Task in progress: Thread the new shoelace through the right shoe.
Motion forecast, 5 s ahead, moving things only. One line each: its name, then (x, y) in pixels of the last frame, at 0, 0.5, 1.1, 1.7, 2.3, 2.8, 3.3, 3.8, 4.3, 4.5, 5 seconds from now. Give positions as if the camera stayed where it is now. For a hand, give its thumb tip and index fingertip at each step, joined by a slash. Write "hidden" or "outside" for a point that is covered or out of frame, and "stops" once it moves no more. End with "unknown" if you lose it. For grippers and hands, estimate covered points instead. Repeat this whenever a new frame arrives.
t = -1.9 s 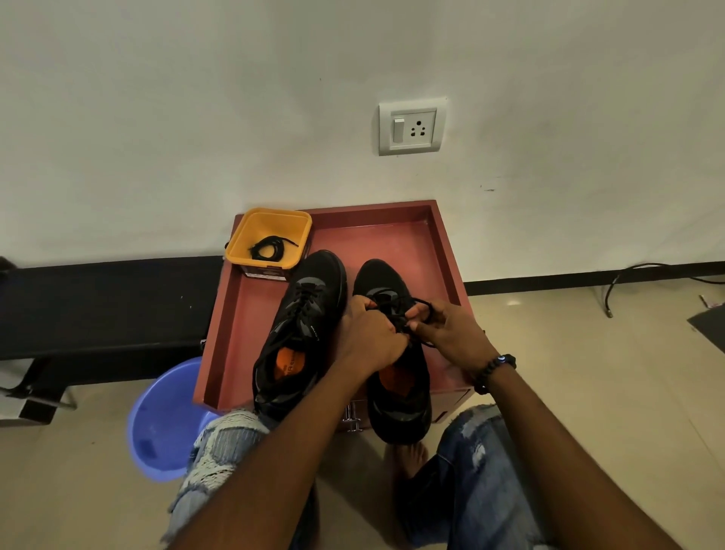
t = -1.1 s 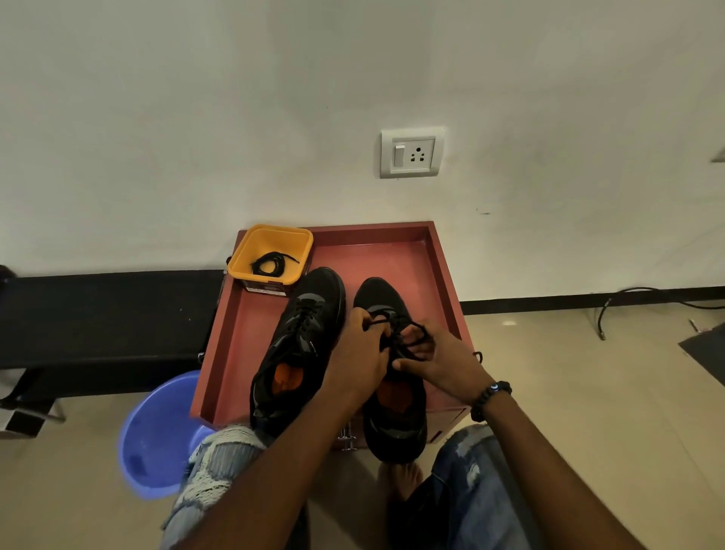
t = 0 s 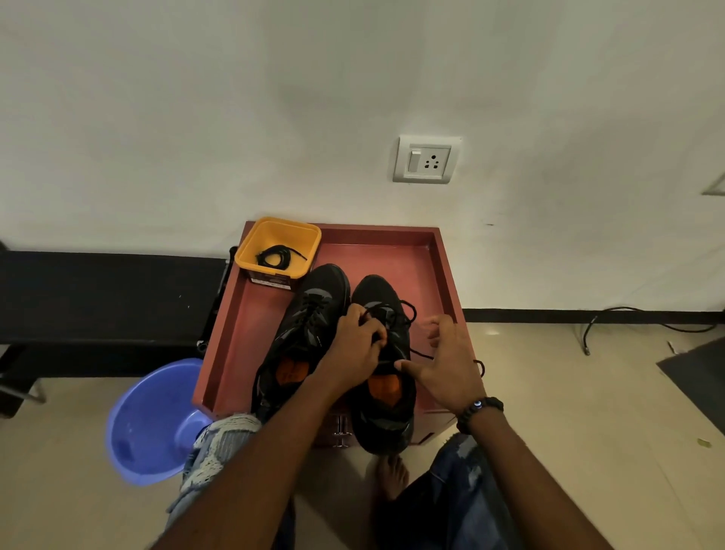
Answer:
black sneaker with orange insole: (385, 364) (392, 360) (394, 360) (390, 361) (391, 359) (388, 363) (395, 360) (400, 359) stops
left hand: (380, 340)/(380, 336) (388, 346)/(385, 324) (390, 344)/(389, 328) (384, 348)/(386, 341) (376, 337)/(378, 333) (383, 346)/(386, 342) (392, 336)/(398, 338) (403, 341)/(391, 324) (404, 334)/(396, 336) (403, 352)/(400, 359) (401, 335)/(395, 325)
right hand: (397, 362)/(422, 325) (408, 335)/(399, 328) (410, 334)/(402, 334) (399, 350)/(397, 328) (400, 342)/(395, 331) (382, 347)/(382, 343) (414, 341)/(406, 329) (409, 343)/(410, 327) (417, 336)/(413, 326) stops

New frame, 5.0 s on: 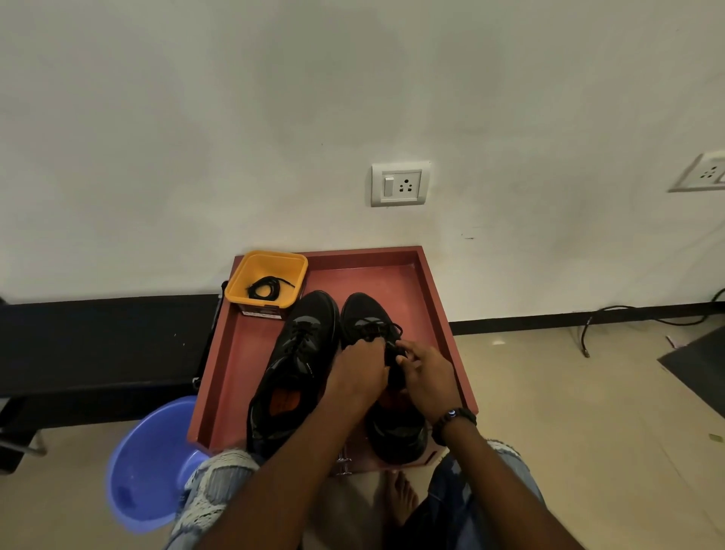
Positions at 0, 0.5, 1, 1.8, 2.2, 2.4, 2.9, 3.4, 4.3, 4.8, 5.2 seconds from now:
black sneaker with orange insole: (392, 378) (388, 377) (394, 378) (400, 379) (402, 379) (403, 378) (397, 379) (391, 377) (383, 379) (378, 379) (377, 378)
left hand: (387, 355)/(382, 345) (384, 352)/(388, 351) (389, 356)/(386, 357) (396, 356)/(394, 361) (395, 353)/(396, 358) (394, 352)/(397, 354) (395, 357)/(393, 370) (388, 356)/(389, 362) (382, 374)/(378, 345) (365, 371)/(376, 346) (367, 368)/(353, 345)
right hand: (402, 354)/(398, 340) (404, 354)/(400, 354) (405, 359)/(402, 359) (408, 361)/(403, 355) (405, 363)/(404, 356) (406, 362)/(405, 356) (402, 364)/(404, 359) (406, 362)/(397, 359) (439, 343)/(437, 352) (399, 365)/(391, 329) (407, 388)/(411, 391)

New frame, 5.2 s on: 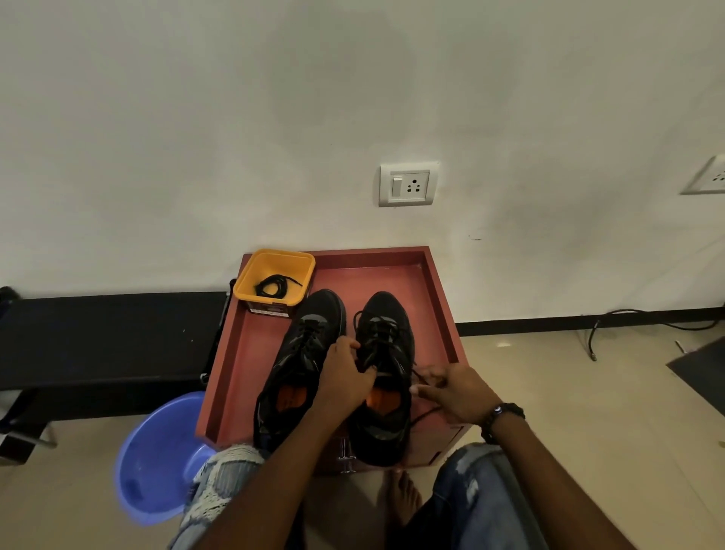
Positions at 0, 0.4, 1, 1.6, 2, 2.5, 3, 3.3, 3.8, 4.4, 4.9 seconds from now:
black shoelace: (387, 346) (384, 338) (396, 337) (395, 342) (391, 350) (393, 353) (393, 346) (395, 352) (403, 353) (398, 354) (390, 352)
left hand: (373, 366)/(359, 343) (369, 294)/(377, 306) (385, 320)/(390, 324) (382, 356)/(376, 327) (373, 356)/(370, 346) (382, 354)/(381, 354) (385, 349)/(380, 341) (386, 351)/(378, 345) (390, 354)/(386, 360) (391, 357)/(372, 348) (384, 366)/(382, 363)
right hand: (413, 387)/(417, 390) (404, 330)/(410, 302) (420, 331)/(435, 312) (409, 329)/(401, 336) (402, 354)/(397, 353) (404, 348)/(400, 350) (401, 347)/(397, 347) (407, 356)/(408, 347) (405, 354)/(407, 347) (401, 362)/(404, 355) (398, 359)/(403, 351)

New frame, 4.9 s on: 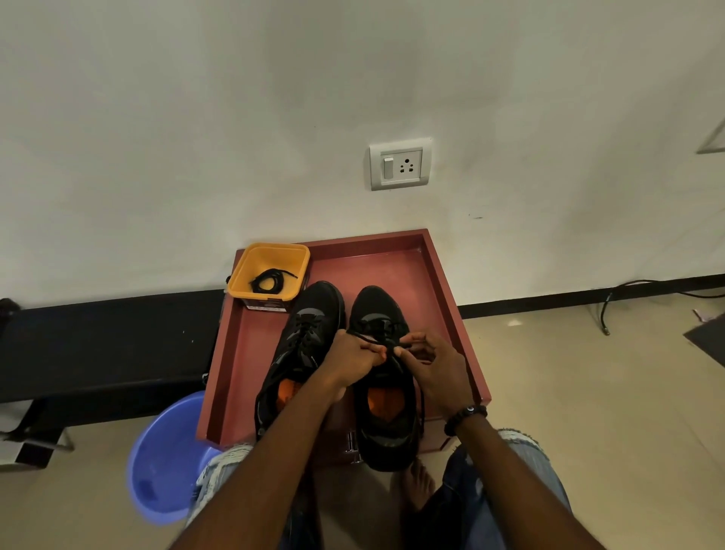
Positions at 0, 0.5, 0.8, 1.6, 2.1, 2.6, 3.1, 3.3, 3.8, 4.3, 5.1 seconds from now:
left hand: (385, 358)/(383, 354) (381, 350)/(380, 347) (377, 358)/(377, 361) (374, 384)/(371, 372) (362, 365)/(367, 357) (364, 365)/(368, 352) (363, 364)/(366, 352) (364, 364)/(366, 353) (369, 367)/(370, 354) (366, 349)/(370, 351) (365, 356)/(362, 372)
right hand: (398, 350)/(403, 342) (389, 360)/(388, 344) (391, 358)/(411, 334) (383, 372)/(378, 363) (381, 369)/(383, 364) (381, 354)/(384, 351) (380, 353)/(383, 351) (377, 357)/(378, 353) (384, 357)/(379, 352) (385, 359)/(386, 350) (387, 361)/(390, 342)

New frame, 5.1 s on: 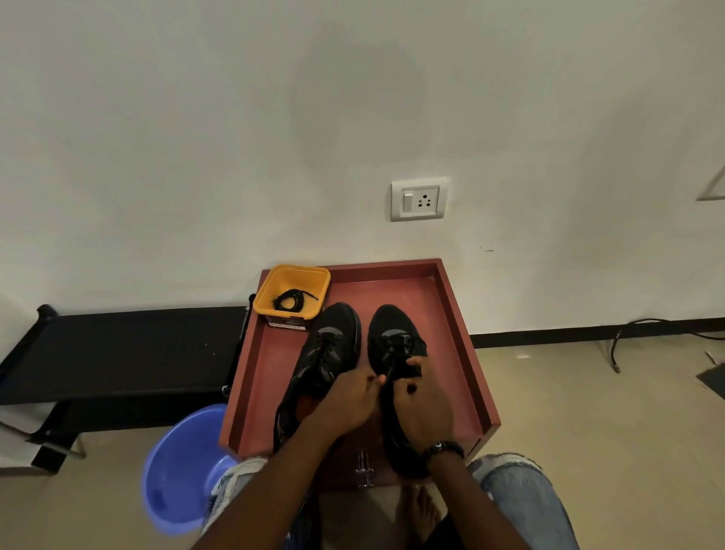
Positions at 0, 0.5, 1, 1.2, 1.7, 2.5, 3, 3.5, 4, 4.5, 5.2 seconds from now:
black sneaker with orange insole: (397, 389) (391, 388) (403, 387) (400, 387) (398, 386) (404, 383) (404, 382) (403, 383) (405, 384) (406, 378) (405, 377)
black shoelace: (392, 361) (382, 362) (396, 352) (389, 358) (388, 350) (392, 344) (391, 344) (395, 345) (392, 347) (393, 337) (399, 331)
left hand: (382, 374)/(378, 389) (360, 374)/(348, 394) (392, 359)/(379, 357) (388, 360)/(382, 364) (386, 358)/(378, 343) (399, 350)/(388, 342) (408, 358)/(387, 338) (409, 355)/(384, 331) (412, 355)/(385, 339) (410, 351)/(383, 342) (408, 348)/(380, 338)
right hand: (402, 380)/(405, 362) (401, 382)/(398, 364) (373, 324)/(374, 315) (378, 348)/(379, 336) (379, 343)/(383, 339) (386, 329)/(384, 328) (384, 333)/(386, 338) (394, 336)/(401, 340) (387, 339)/(398, 339) (388, 318)/(400, 331) (399, 305)/(403, 301)

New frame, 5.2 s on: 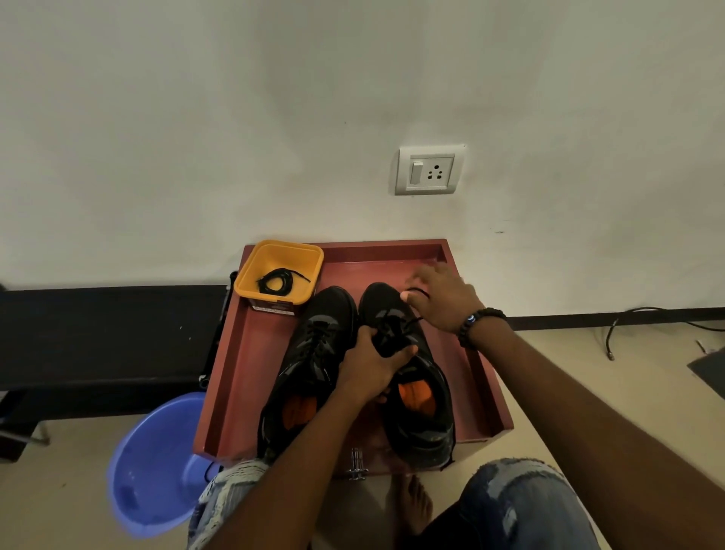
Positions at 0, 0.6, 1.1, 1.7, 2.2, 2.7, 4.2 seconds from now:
black shoelace: (403, 323) (394, 339) (404, 323) (398, 327) (414, 319) (412, 337) (413, 325)
left hand: (414, 344)/(381, 329) (407, 354)/(381, 334) (412, 350)/(381, 335) (412, 350)/(385, 334) (419, 353)/(390, 341) stops
right hand: (405, 293)/(409, 288) (386, 320)/(397, 323) (413, 301)/(405, 289) (381, 308)/(386, 320) (418, 287)/(418, 295) (401, 336)/(405, 338) (409, 318)/(398, 302)

